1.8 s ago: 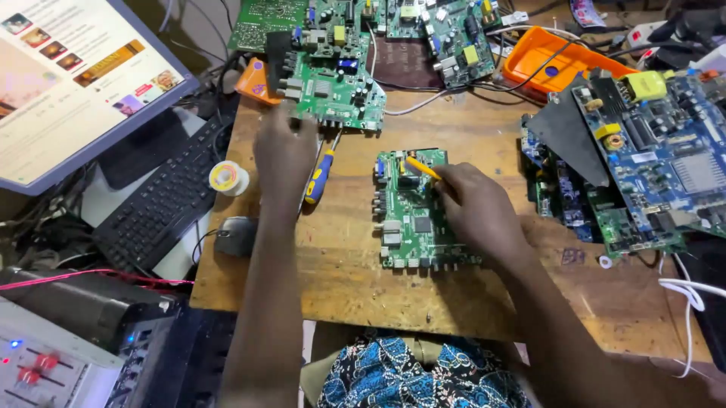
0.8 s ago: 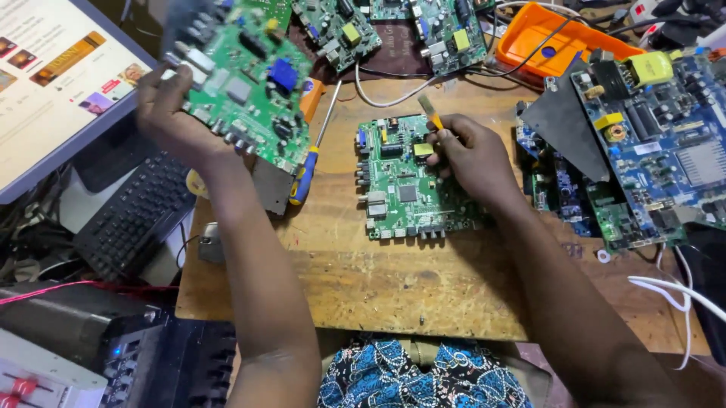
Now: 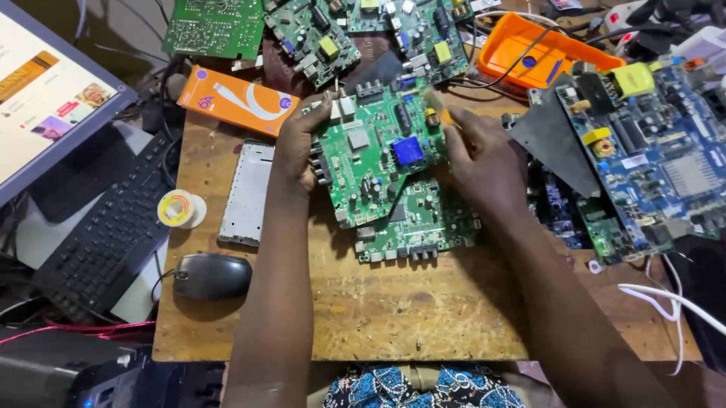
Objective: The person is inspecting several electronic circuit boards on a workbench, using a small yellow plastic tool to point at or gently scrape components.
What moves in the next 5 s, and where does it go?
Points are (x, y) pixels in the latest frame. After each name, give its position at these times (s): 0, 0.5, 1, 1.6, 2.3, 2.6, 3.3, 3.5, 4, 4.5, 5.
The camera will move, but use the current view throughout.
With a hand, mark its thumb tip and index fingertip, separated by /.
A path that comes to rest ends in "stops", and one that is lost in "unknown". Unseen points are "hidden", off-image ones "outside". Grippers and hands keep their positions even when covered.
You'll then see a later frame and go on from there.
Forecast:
green circuit board with blue heatsink: (375, 147) (379, 149) (382, 149) (389, 150) (388, 148) (391, 151) stops
yellow toothbrush: (449, 121) (418, 125) (413, 142) (403, 160) (403, 162) (397, 150) (390, 157) (407, 149) (426, 154) (428, 159) (439, 153)
left hand: (331, 96)/(332, 92) (330, 95)/(342, 86) (338, 104)/(339, 102) (340, 104)/(332, 104) (336, 102)/(323, 100) (339, 106)/(328, 106) (343, 106)/(334, 106) (342, 106)/(334, 106) (340, 106)/(333, 106) (345, 106)/(332, 104) (343, 106)/(341, 107)
right hand: (447, 133)/(448, 109) (442, 145)/(421, 113) (419, 169)/(410, 134) (407, 181)/(392, 152) (406, 183)/(392, 153) (399, 169)/(386, 138) (391, 174)/(380, 141) (413, 160)/(399, 124) (418, 178)/(412, 147) (432, 184)/(419, 154) (436, 180)/(431, 143)

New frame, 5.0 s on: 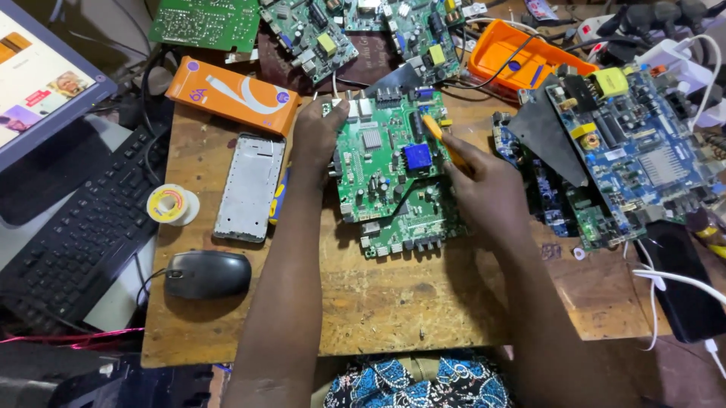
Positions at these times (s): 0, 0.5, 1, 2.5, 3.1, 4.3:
yellow toothbrush: (447, 145) (455, 158) (446, 214) (429, 221) (407, 227) (412, 202)
left hand: (347, 100)/(341, 102) (348, 97)/(340, 98) (346, 100)/(338, 101) (344, 97)/(326, 93) stops
right hand: (444, 171)/(439, 135) (450, 183)/(448, 147) (453, 242)/(443, 206) (432, 246)/(423, 216) (425, 262)/(398, 218) (425, 214)/(414, 196)

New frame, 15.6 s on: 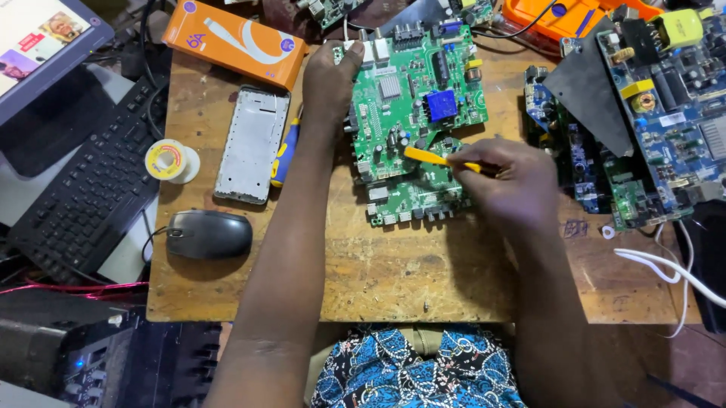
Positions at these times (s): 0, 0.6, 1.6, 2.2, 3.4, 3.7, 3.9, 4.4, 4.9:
green circuit board with blue heatsink: (414, 97) (413, 98) (414, 98) (414, 98) (414, 78) (397, 65) (374, 66) (391, 103) (421, 77)
yellow toothbrush: (447, 161) (451, 167) (459, 145) (462, 146) (483, 76) (479, 32) (477, 71) (481, 59) (530, 52)
left hand: (359, 41)/(352, 42) (359, 41)/(352, 43) (360, 41)/(348, 41) (361, 41)/(335, 38) (360, 31)/(353, 20) outside (308, 10)/(309, 12) (346, 26)/(343, 29) (337, 29)/(322, 36)
right hand: (453, 172)/(449, 158) (461, 175)/(455, 162) (462, 153)/(464, 142) (468, 158)/(464, 144) (501, 106)/(496, 76) (484, 77)/(478, 37) (475, 102)/(463, 72) (481, 89)/(474, 65) (487, 76)/(499, 43)

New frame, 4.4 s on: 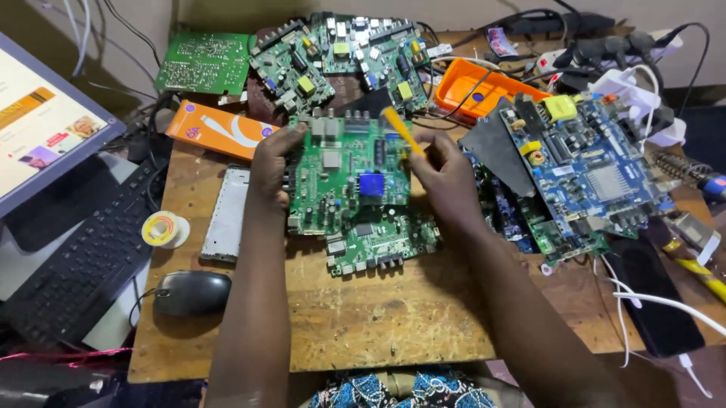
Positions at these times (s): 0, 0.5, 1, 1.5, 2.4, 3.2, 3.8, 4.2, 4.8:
green circuit board with blue heatsink: (348, 172) (369, 152) (358, 140) (374, 141) (337, 138) (323, 139) (304, 136) (309, 138) (351, 115)
yellow toothbrush: (408, 138) (447, 131) (445, 147) (424, 153) (385, 166) (404, 165) (399, 156) (402, 150) (408, 166)
left hand: (308, 119)/(306, 121) (302, 121)/(291, 126) (313, 148)/(297, 150) (330, 124)/(326, 124) (367, 159)/(398, 161) (335, 146)/(392, 175) (335, 143)/(375, 157) (348, 148)/(379, 162) (341, 133)/(352, 143)
right hand: (411, 160)/(405, 143) (417, 150)/(426, 125) (437, 136)/(443, 106) (392, 180)/(395, 198) (385, 173)/(382, 171) (406, 168)/(403, 168) (405, 164)/(400, 158) (406, 158)/(403, 150) (411, 174)/(408, 159)

